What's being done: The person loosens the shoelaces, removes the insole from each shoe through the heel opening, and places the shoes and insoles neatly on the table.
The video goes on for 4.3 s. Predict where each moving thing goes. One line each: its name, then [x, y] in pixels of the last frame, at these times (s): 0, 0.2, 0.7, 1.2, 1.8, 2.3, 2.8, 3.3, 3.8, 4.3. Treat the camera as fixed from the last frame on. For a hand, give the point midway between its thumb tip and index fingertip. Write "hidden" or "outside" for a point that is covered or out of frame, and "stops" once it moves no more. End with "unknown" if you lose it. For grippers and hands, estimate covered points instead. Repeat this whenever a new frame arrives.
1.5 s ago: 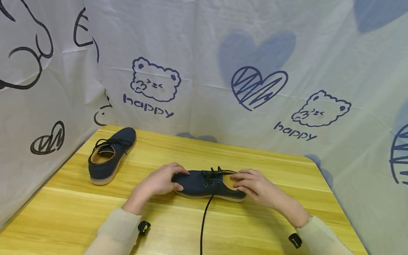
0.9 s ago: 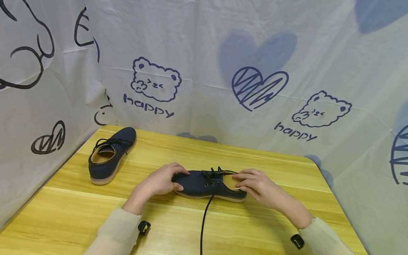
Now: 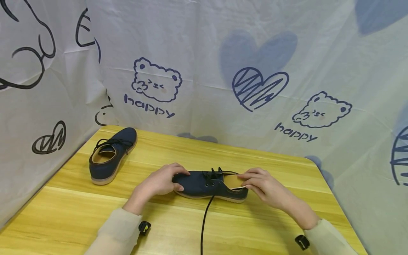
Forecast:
tan insole: [234, 181] [235, 181] [237, 181] [240, 181] [243, 182] [244, 182] [246, 182] [248, 182] [251, 182] [254, 182]
right hand: [241, 183] [242, 183] [246, 182] [251, 182] [256, 182] [260, 183] [263, 183] [268, 185] [270, 186] [273, 187]

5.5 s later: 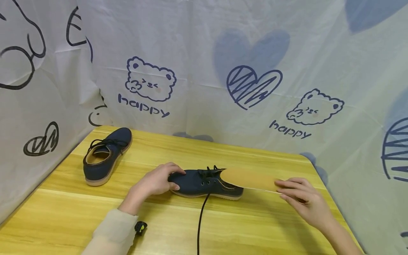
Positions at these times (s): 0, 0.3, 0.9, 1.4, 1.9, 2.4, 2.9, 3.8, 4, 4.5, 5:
tan insole: [255, 179] [267, 173] [283, 168] [295, 170] [304, 173] [301, 177] [300, 180] [302, 183] stops
right hand: [274, 190] [282, 187] [293, 181] [302, 179] [307, 182] [299, 188] [296, 191] [264, 169] [248, 170] [228, 176] [228, 176]

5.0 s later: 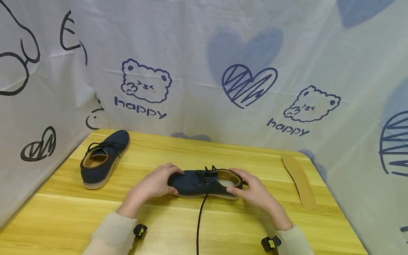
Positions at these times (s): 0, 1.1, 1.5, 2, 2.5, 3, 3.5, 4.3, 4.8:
navy lace-up shoe: [203, 183] [204, 185] [203, 186] [209, 182] [206, 176] [195, 165] [192, 161] stops
left hand: [181, 180] [192, 187] [194, 185] [199, 176] [200, 173] [190, 163] [187, 157] [180, 151] [155, 139]
right hand: [226, 175] [224, 187] [220, 191] [217, 189] [208, 179] [198, 167] [195, 162] stops

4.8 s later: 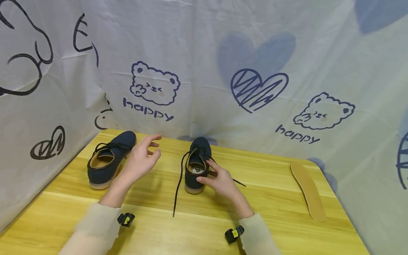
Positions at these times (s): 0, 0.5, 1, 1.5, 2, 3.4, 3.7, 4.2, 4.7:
navy lace-up shoe: [111, 159] [111, 159] [112, 159] [112, 159] [120, 165] [151, 186] [159, 188] stops
black shoelace: [112, 146] [112, 146] [112, 146] [113, 146] [122, 152] [153, 173] [159, 174] stops
left hand: [161, 142] [116, 140] [102, 150] [101, 153] [109, 160] [143, 187] [153, 192] [147, 170] [154, 157]
right hand: [201, 166] [201, 166] [201, 166] [201, 165] [201, 166] [190, 176] [175, 189] [166, 202] [169, 206]

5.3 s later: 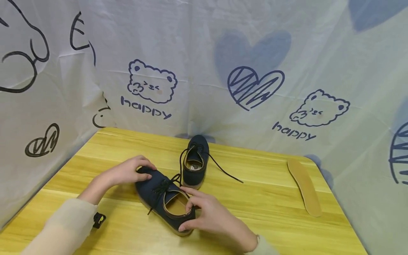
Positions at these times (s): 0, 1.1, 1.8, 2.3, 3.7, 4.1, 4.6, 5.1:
navy lace-up shoe: [164, 198] [204, 215] stops
black shoelace: [163, 187] [210, 206] [211, 206] [212, 204] stops
left hand: [156, 171] [178, 200] [198, 195] [204, 201] stops
right hand: [184, 216] [231, 207] [221, 185] [213, 190] [213, 192] [214, 191] stops

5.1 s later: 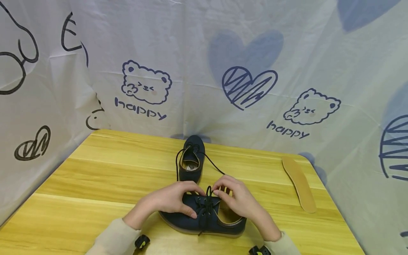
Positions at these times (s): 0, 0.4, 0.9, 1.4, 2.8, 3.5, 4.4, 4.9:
right hand: [211, 188] [211, 187] [213, 184] [216, 181] [220, 178] [223, 176] [226, 174] [228, 173]

